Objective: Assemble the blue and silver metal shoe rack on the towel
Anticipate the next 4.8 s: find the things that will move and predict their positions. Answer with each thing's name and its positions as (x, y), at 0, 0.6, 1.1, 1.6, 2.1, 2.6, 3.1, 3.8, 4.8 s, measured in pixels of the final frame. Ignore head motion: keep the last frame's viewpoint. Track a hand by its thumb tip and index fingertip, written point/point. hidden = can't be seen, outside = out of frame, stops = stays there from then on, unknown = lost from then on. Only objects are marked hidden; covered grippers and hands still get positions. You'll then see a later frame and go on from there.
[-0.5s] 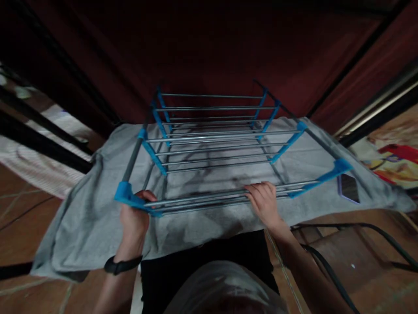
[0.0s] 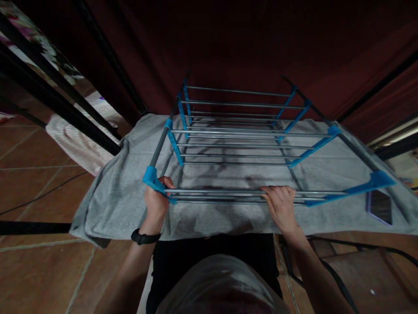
blue and silver metal shoe rack: (236, 147) (236, 146) (244, 140) (243, 136) (242, 138) (242, 139) (243, 139) (242, 139) (235, 146)
left hand: (154, 176)/(171, 189) (163, 196)/(165, 200) (217, 212)/(221, 205) (229, 203)/(230, 197) (227, 202)/(229, 197) (226, 203)/(228, 198) (224, 203)/(226, 197) (224, 203)/(227, 197) (226, 206)/(229, 202)
right hand: (263, 195)/(260, 188) (244, 208)/(242, 201) (282, 212)/(277, 207) (308, 207)/(309, 199) (308, 204)/(309, 205) (308, 206)/(307, 206) (307, 207)/(308, 207) (307, 207)/(307, 207) (304, 209)/(305, 208)

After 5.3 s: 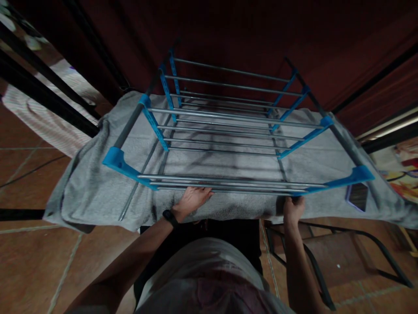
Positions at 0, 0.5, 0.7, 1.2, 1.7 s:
blue and silver metal shoe rack: (225, 133) (225, 133) (225, 132) (230, 129) (230, 126)

